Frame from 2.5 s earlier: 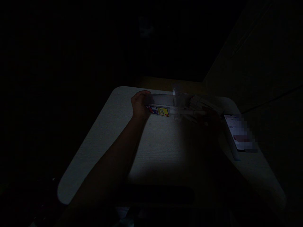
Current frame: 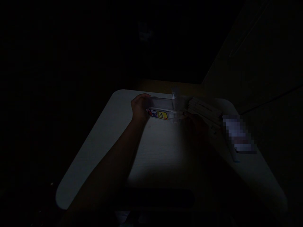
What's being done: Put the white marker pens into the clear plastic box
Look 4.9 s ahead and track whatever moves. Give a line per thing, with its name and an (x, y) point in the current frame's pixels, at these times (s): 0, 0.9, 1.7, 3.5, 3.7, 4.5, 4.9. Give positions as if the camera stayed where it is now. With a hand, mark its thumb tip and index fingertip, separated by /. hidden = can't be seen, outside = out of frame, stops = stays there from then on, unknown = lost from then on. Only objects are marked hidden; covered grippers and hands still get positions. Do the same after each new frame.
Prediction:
white marker pen: hidden hidden (213, 121) (184, 117) (182, 116) (176, 114) (176, 113)
right hand: (186, 119)/(184, 112) (186, 122)/(187, 117) (224, 113)/(240, 100) (199, 118)/(202, 112) (197, 118)/(199, 114) (193, 118)/(193, 117) (193, 118)/(192, 116)

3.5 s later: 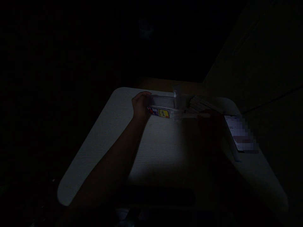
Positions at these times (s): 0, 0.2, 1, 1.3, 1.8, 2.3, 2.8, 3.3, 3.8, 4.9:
white marker pen: (186, 115) (183, 115) (177, 113) (177, 112) (173, 115) (173, 113) (170, 114) (171, 113) (166, 113) hidden
right hand: (200, 116)/(204, 111) (199, 117)/(201, 113) (194, 117)/(194, 115) (195, 117)/(193, 115) (190, 120)/(188, 116) (191, 119)/(187, 115) (194, 118)/(191, 113) (193, 119)/(189, 114) (190, 118)/(185, 113) (189, 121)/(189, 112)

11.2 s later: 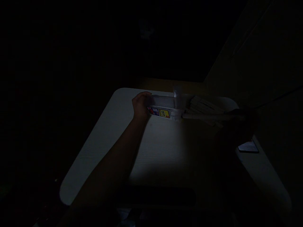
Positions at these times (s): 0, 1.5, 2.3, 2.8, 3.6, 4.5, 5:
white marker pen: (214, 117) (187, 115) (173, 114) (168, 114) hidden hidden hidden
right hand: (238, 118)/(242, 106) (206, 118)/(205, 110) (193, 119)/(188, 114) (188, 121)/(184, 116) (206, 115)/(203, 112) unknown

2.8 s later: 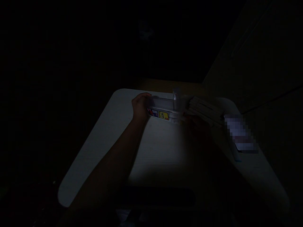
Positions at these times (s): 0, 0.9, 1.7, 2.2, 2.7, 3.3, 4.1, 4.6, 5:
right hand: (186, 121)/(183, 117) (204, 115)/(201, 112) unknown

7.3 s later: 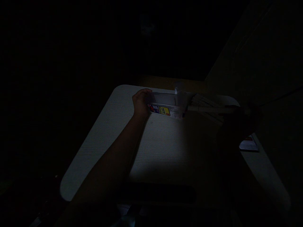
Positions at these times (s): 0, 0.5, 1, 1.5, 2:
white marker pen: (218, 110) (215, 110) (209, 113) (207, 113) (194, 113)
right hand: (242, 108)/(248, 103) (238, 108)/(244, 104) (230, 109)/(233, 105) (227, 112)/(228, 108) (218, 113)/(215, 111)

